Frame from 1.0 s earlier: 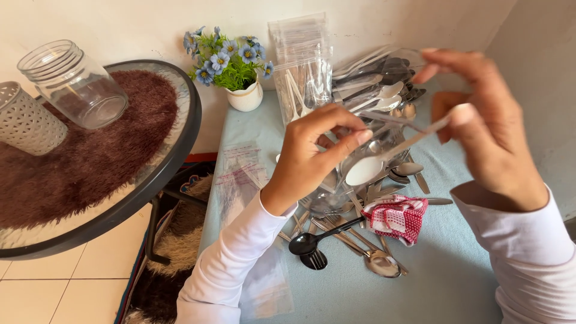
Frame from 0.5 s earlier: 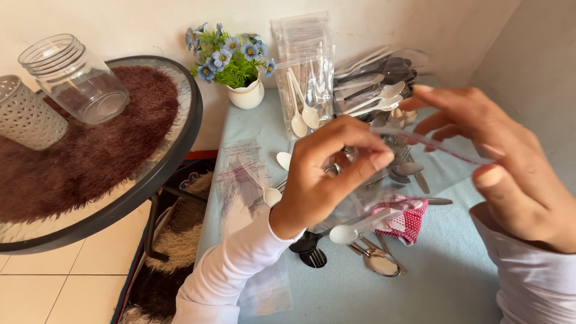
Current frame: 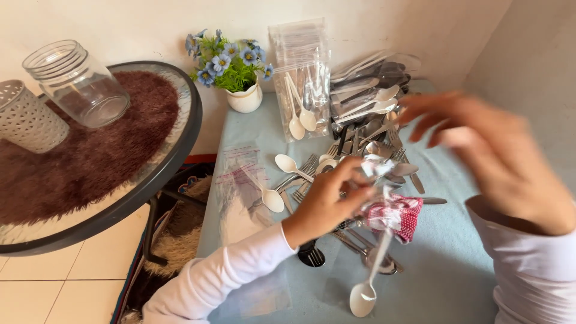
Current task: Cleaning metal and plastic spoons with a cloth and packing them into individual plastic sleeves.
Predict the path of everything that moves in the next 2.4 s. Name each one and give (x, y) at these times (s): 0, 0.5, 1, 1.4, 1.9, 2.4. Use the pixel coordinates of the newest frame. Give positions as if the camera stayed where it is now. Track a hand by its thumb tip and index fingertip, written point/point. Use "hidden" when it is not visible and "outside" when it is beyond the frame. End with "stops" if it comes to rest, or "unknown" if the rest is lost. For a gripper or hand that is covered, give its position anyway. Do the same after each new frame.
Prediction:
white plastic spoon: (372, 274) (356, 268) stops
clear plastic sleeve: (369, 250) (344, 265) stops
red and white checked cloth: (394, 216) (391, 218) (314, 191) (281, 171) (278, 170) (306, 181)
white plastic spoon: (296, 170) (296, 170) (296, 170) (295, 157) (294, 144) (348, 183)
left hand: (370, 192)/(370, 169) (321, 195)/(322, 183) (326, 203)/(327, 185) (272, 172)/(277, 159) (283, 179)/(271, 157) (293, 184)/(312, 169)
right hand: (449, 135)/(405, 111) (398, 215)/(374, 176) (322, 184)/(312, 169) (296, 183)/(303, 173) (306, 157)/(304, 154) (359, 193)/(346, 186)

